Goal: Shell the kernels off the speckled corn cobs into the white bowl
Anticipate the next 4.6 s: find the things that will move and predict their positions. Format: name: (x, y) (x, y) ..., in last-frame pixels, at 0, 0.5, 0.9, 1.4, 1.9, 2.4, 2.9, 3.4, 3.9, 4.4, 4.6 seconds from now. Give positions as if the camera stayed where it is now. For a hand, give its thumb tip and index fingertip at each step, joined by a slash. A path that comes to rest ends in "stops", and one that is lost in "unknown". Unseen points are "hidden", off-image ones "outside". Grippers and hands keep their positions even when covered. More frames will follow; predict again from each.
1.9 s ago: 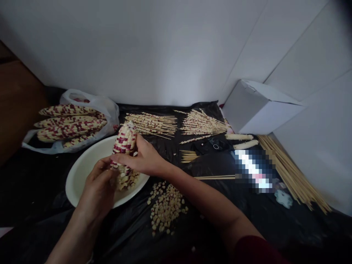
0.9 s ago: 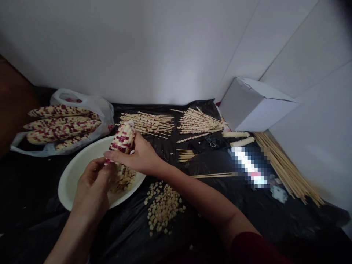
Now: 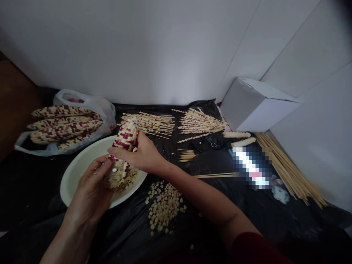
purple and white speckled corn cob: (123, 153) (121, 153) (120, 154) (121, 156) (119, 157) (119, 159) (121, 158) (121, 157) (121, 158) (120, 161) (122, 159)
right hand: (107, 154)/(124, 139) (104, 155)/(123, 139) (101, 162)/(119, 144) (113, 149)/(118, 143) (111, 151)/(117, 143) (109, 154)/(115, 146) (110, 158)/(117, 150) (110, 153)/(118, 145) (111, 154)/(117, 147) (107, 160)/(116, 151) (112, 152)/(121, 145)

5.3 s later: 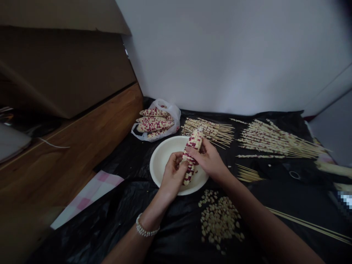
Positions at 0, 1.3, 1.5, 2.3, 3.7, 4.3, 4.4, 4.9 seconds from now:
left hand: (190, 159)/(187, 156) (190, 158)/(189, 155) (190, 159)/(188, 154) (182, 157)/(184, 155) (182, 163)/(184, 157) (186, 155)/(185, 156) (185, 157)/(184, 156) (182, 163)/(182, 155)

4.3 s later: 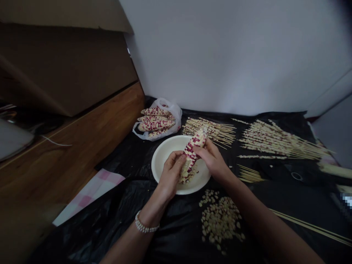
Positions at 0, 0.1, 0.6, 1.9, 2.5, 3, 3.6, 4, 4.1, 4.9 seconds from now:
purple and white speckled corn cob: (192, 153) (191, 154) (193, 155) (197, 148) (195, 147) (189, 149) stops
left hand: (187, 155)/(186, 155) (186, 156)/(185, 156) (184, 162)/(183, 155) (184, 154)/(185, 152) (184, 155)/(183, 151) (185, 165)/(181, 152) (183, 158)/(182, 150) (181, 158)/(181, 149) (184, 161)/(181, 150) (185, 160)/(177, 151)
right hand: (192, 147)/(193, 143) (192, 147)/(192, 143) (191, 145)/(194, 142) (197, 141)/(201, 137) (193, 145)/(196, 139) (186, 154)/(191, 143) (187, 153)/(193, 141) (187, 152)/(194, 141) stops

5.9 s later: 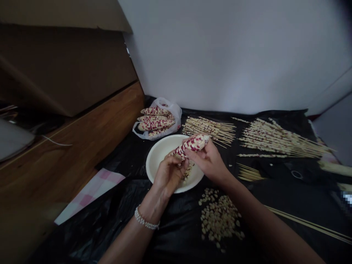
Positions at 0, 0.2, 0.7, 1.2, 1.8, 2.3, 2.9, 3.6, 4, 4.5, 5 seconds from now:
purple and white speckled corn cob: (188, 148) (191, 147) (196, 153) (198, 156) (199, 152) (198, 151) (198, 151) (202, 152) (192, 149) (191, 151) (191, 152)
left hand: (183, 162)/(180, 148) (183, 156)/(179, 149) (190, 155)/(190, 152) (198, 163)/(195, 154) (196, 160)/(197, 154) (187, 160)/(188, 158) (188, 161)/(188, 164) (184, 153)/(188, 148) (188, 153)/(193, 149) (187, 153)/(191, 153) (187, 157)/(191, 155)
right hand: (185, 150)/(191, 141) (188, 146)/(194, 141) (195, 139)/(201, 139) (193, 140)/(201, 142) (195, 139)/(205, 141) (193, 142)/(208, 143) (192, 141)/(204, 143) (204, 133)/(210, 135) (192, 142)/(193, 139) (188, 146)/(190, 141) (188, 147)/(190, 144)

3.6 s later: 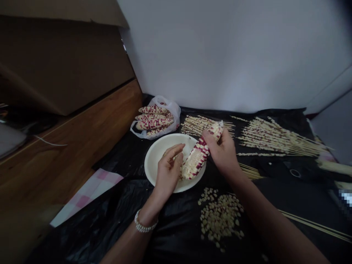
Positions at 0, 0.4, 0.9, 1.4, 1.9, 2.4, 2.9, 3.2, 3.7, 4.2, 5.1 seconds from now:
purple and white speckled corn cob: (201, 152) (191, 148) (190, 151) (190, 152) (189, 153) (189, 152) (188, 153) (186, 155) (189, 151) (186, 153) (189, 151)
left hand: (183, 153)/(187, 148) (187, 153)/(192, 149) (186, 153)/(190, 152) (186, 157)/(190, 155) (180, 163)/(187, 154) (185, 152)/(187, 150) (185, 155)/(184, 152) (181, 160)/(183, 155) (188, 153)/(186, 151) (184, 157)/(184, 154) (182, 151)/(182, 153)
right hand: (203, 132)/(209, 134) (191, 142)/(192, 138) (187, 146)/(189, 140) (187, 147)/(189, 143) (187, 146)/(189, 145) (186, 147)/(190, 145) (186, 148)/(188, 143) (182, 152)/(185, 144) (187, 147)/(190, 144) (183, 150)/(186, 144) (189, 145)/(189, 140)

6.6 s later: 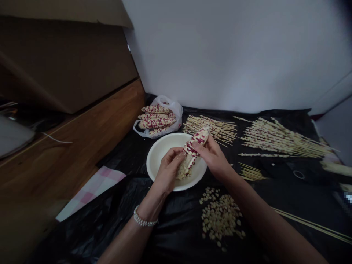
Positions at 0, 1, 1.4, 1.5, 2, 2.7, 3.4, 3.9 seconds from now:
left hand: (188, 153)/(185, 152) (184, 163)/(184, 155) (184, 163)/(185, 155) (184, 166)/(185, 155) (184, 161)/(185, 155) (185, 162)/(185, 156) (187, 157)/(188, 153) (180, 152)/(187, 158)
right hand: (191, 142)/(195, 139) (189, 146)/(192, 142) (188, 146)/(192, 142) (188, 147)/(192, 142) (187, 148)/(192, 144) (187, 148)/(191, 145) (189, 145)/(192, 140) (187, 148)/(190, 141)

